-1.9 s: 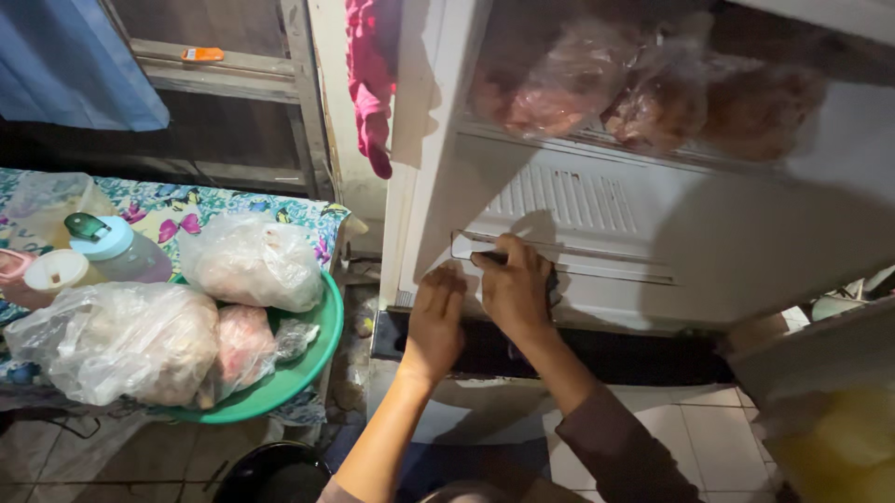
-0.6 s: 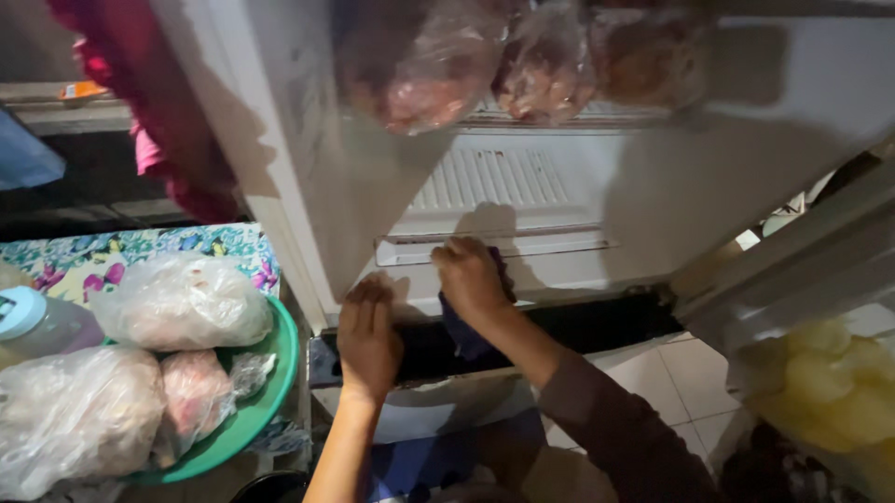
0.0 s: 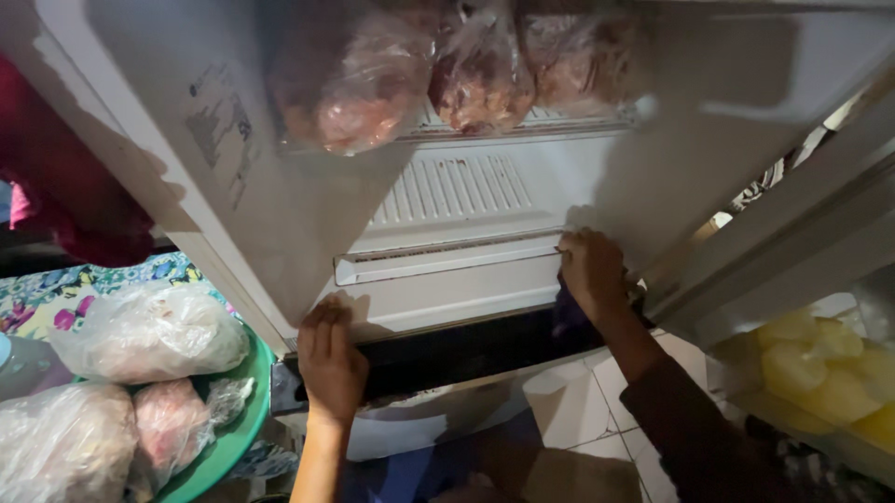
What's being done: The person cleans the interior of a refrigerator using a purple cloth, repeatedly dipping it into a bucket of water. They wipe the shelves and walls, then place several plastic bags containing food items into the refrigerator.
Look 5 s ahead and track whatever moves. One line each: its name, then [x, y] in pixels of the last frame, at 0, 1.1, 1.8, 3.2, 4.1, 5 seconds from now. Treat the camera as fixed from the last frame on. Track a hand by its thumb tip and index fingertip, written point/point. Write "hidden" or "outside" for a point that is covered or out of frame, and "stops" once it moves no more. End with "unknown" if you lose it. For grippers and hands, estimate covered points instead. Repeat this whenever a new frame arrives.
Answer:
purple dotted cloth: [571, 310] [446, 266] [542, 246] [346, 210] [391, 255] [381, 220]
left hand: [342, 345]/[345, 310] [343, 339]/[347, 312] [300, 362]/[287, 348] [360, 316]/[339, 282] stops
right hand: [569, 247]/[567, 248] [439, 305]/[433, 301] [537, 228]/[538, 225] [340, 204]/[339, 184] [400, 253]/[389, 249] [382, 203]/[369, 192]

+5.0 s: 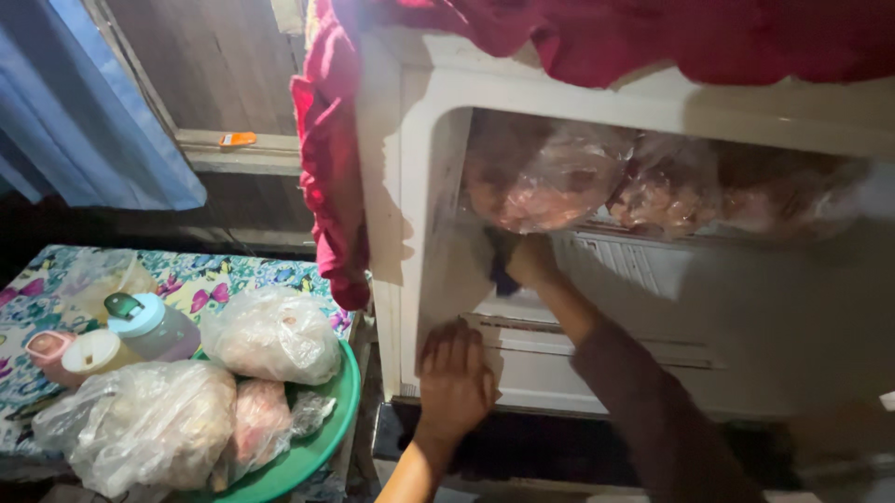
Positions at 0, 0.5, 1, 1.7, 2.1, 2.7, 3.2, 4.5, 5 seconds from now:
purple dotted cloth: [502, 265] [523, 303] [525, 292] [535, 298] [539, 263] [541, 267] [546, 300] [374, 470] [230, 456]
left hand: [483, 364]/[473, 328] [488, 367]/[478, 327] [490, 369]/[481, 330] [484, 368]/[474, 330] [481, 367]/[474, 330] [485, 365]/[475, 329] [485, 364]/[476, 328] [352, 491]/[335, 498] [222, 477]/[225, 458]
right hand: [508, 249]/[498, 236] [535, 302]/[523, 286] [536, 294]/[522, 285] [542, 298]/[536, 293] [537, 237]/[532, 228] [544, 239]/[538, 228] [553, 296]/[543, 276] [394, 442]/[374, 430] [254, 431]/[247, 403]

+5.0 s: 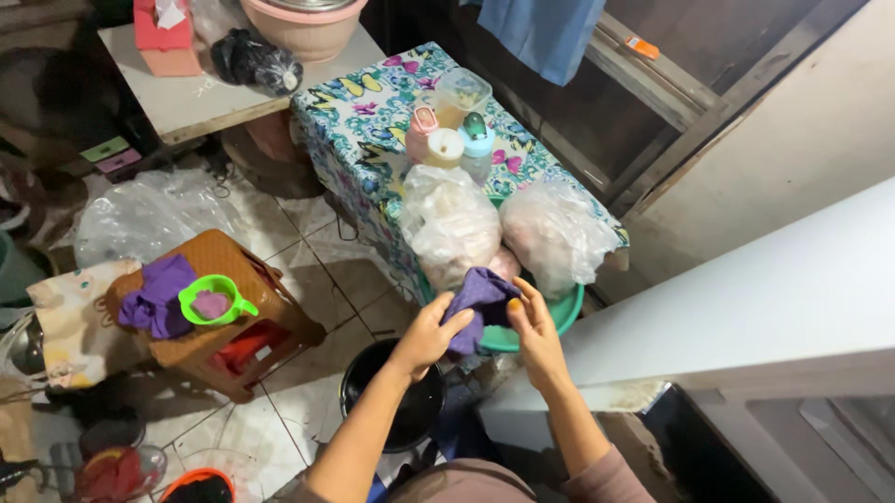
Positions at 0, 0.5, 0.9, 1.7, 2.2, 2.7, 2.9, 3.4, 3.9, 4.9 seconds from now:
purple dotted cloth: [480, 305] [497, 261] [476, 274] [439, 315] [417, 360] [423, 399] [430, 413] [426, 414] [433, 390] [442, 401]
black bucket: [393, 395] [393, 395] [393, 395] [393, 395] [393, 395] [393, 395] [393, 395] [393, 395] [393, 395] [443, 403]
left hand: [471, 314]/[474, 302] [446, 285]/[436, 280] [471, 277]/[472, 221] [402, 321]/[400, 310] [404, 365]/[395, 362] [405, 396]/[397, 391] [411, 412]/[403, 406] [409, 414]/[404, 409] [417, 389]/[413, 382] [425, 375]/[418, 361]
right hand: [508, 305]/[512, 280] [549, 241]/[554, 232] [499, 252]/[489, 244] [454, 316]/[452, 281] [442, 378]/[445, 358] [445, 427]/[453, 403] [450, 441]/[459, 421] [445, 432]/[452, 419] [443, 407]/[448, 395] [497, 410]/[510, 396]

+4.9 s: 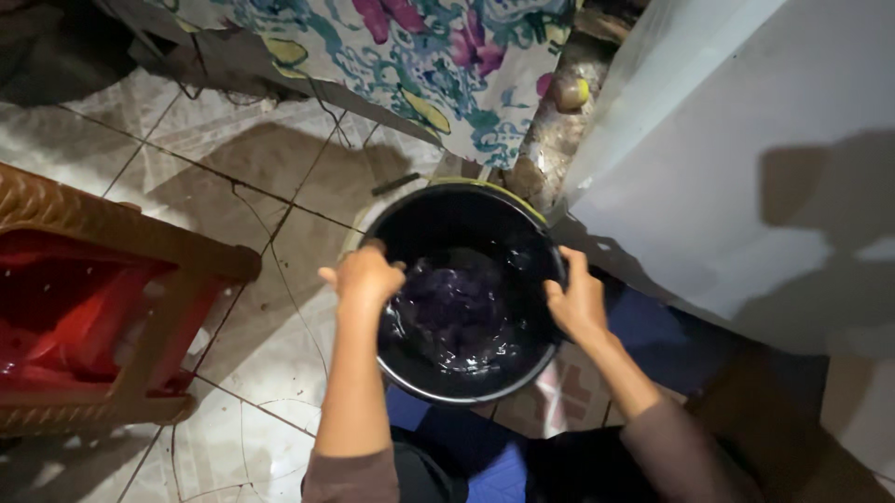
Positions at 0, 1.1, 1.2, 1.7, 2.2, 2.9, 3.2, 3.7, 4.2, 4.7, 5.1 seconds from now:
purple dotted cloth: [450, 300] [476, 283] [474, 282] [476, 294] [466, 291] [509, 275] [519, 275] [516, 275] [516, 306] [517, 342] [576, 370]
black bucket: [461, 293] [494, 323] stops
left hand: [403, 266]/[381, 249] [464, 267]/[455, 272] [453, 263]/[454, 277] [467, 271]/[469, 282] [456, 256]/[455, 269] [498, 252]/[519, 259] [504, 266]/[519, 273] [505, 267]/[518, 275] [507, 279]/[521, 289] [505, 315]/[520, 320] [621, 337]/[614, 332]
right hand: [551, 280]/[565, 247] [476, 292]/[485, 287] [474, 284]/[483, 279] [490, 262]/[488, 254] [483, 307]/[478, 297] [502, 282]/[515, 247] [504, 262]/[520, 261] [510, 251]/[516, 268] [516, 261]/[519, 276] [501, 336]/[533, 308] [575, 342]/[578, 312]

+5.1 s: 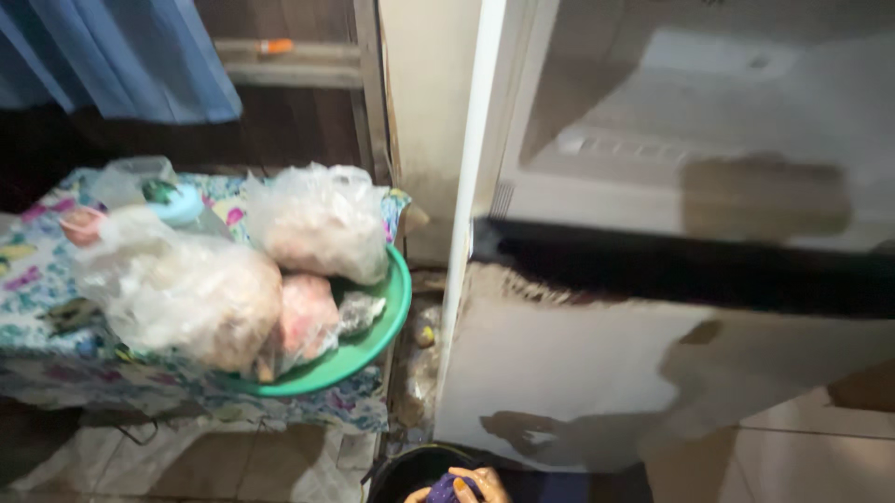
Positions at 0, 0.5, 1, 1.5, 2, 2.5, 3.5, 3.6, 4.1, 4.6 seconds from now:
purple dotted cloth: [450, 489] [519, 468] [811, 401] [876, 246] [762, 171] [580, 159] [647, 119] [640, 108] [656, 128] [675, 155]
left hand: [447, 472]/[451, 467] [499, 474]/[500, 443] [818, 387]/[797, 394] [729, 277]/[772, 220] [614, 187]/[619, 141] [607, 205]/[595, 146] [696, 194]/[687, 154] [699, 196]/[689, 154] [706, 188]/[692, 146] [703, 190]/[692, 149]
right hand: [449, 475]/[448, 458] [553, 436]/[545, 445] [838, 492]/[849, 360] outside [750, 201]/[774, 160] [611, 166]/[622, 164] [661, 143]/[645, 127] [663, 98]/[642, 89] [670, 157]/[653, 149] [702, 189]/[683, 179]

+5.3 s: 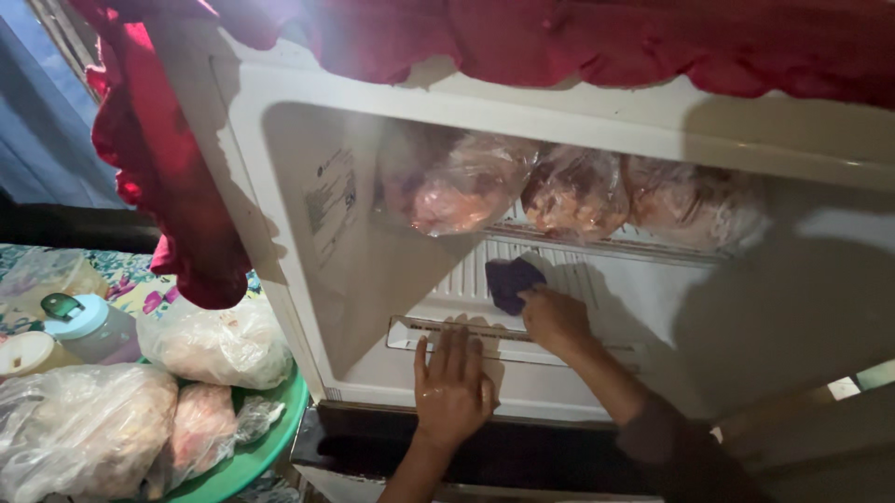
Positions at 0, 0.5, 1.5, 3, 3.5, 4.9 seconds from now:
purple dotted cloth: [513, 284] [507, 260] hidden [532, 263] [560, 308] [566, 294]
left hand: [480, 376]/[473, 339] [481, 383]/[473, 343] [479, 382]/[474, 344] [473, 376]/[469, 340] [476, 378]/[472, 341] [542, 331]/[522, 290]
right hand: [527, 306]/[522, 294] [530, 269]/[525, 266] [537, 244]/[535, 239] [558, 270]/[562, 273] [579, 323]/[581, 318] [582, 315]/[583, 304]

